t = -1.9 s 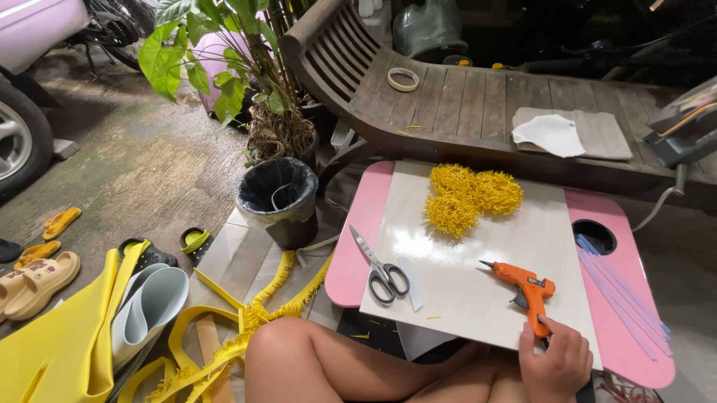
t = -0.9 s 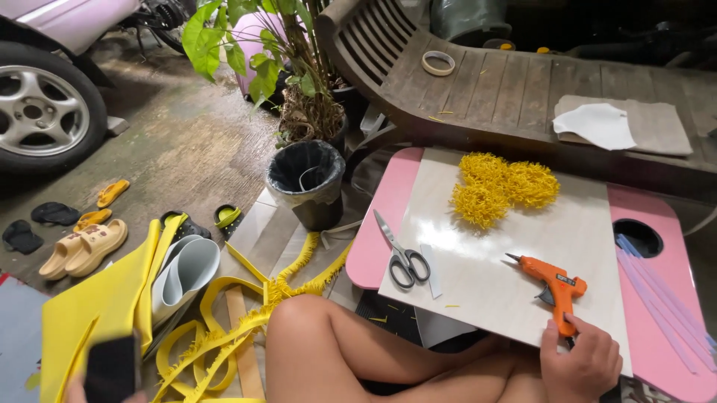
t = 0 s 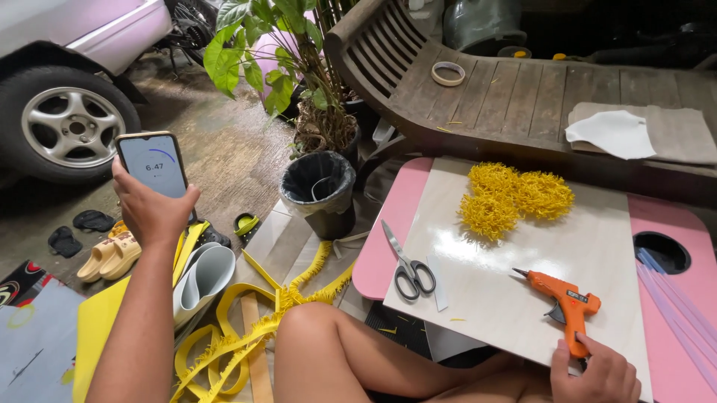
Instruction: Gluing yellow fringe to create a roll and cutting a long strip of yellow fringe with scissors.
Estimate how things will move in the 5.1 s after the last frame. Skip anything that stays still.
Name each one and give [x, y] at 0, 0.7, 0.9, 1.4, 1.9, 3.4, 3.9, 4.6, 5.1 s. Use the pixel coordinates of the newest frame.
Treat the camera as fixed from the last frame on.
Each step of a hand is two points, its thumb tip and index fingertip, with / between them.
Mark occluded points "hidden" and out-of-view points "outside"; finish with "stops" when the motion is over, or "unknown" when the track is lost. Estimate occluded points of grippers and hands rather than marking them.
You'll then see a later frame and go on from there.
smartphone: [156, 171] [158, 169] [155, 170] [155, 188] [143, 175] [146, 173] stops
left hand: [190, 187]/[117, 156] [192, 182]/[117, 152] [191, 184]/[114, 154] [155, 172]/[119, 203] [151, 200]/[120, 181] [155, 207]/[112, 172] stops

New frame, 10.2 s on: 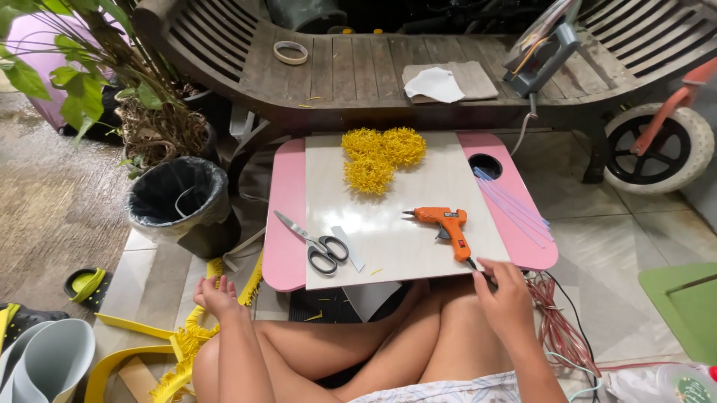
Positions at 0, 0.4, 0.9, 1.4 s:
left hand: [209, 280]/[203, 278] [220, 278]/[210, 281] [221, 275]/[220, 270] [235, 281]/[235, 272]
right hand: [476, 276]/[479, 262] [470, 255]/[482, 237] [466, 264]/[482, 240] [451, 272]/[475, 245]

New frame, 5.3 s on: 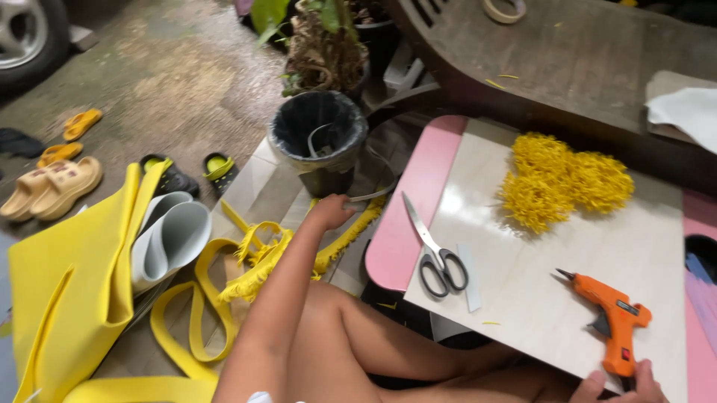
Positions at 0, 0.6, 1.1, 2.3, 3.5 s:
plain yellow foam strip: [202, 336] [202, 336] [202, 336] [202, 336] [153, 269]
thin grey foam scrap: [370, 196] [363, 205] [369, 189] [343, 247] hidden
left hand: [351, 211]/[345, 203] [345, 214]/[343, 213] [352, 206]/[345, 208] [241, 261]/[246, 248] [230, 396]/[208, 365]
right hand: [592, 377]/[645, 361] [600, 374]/[644, 364] [602, 381]/[647, 372] [599, 388]/[641, 382] [605, 389]/[656, 385]

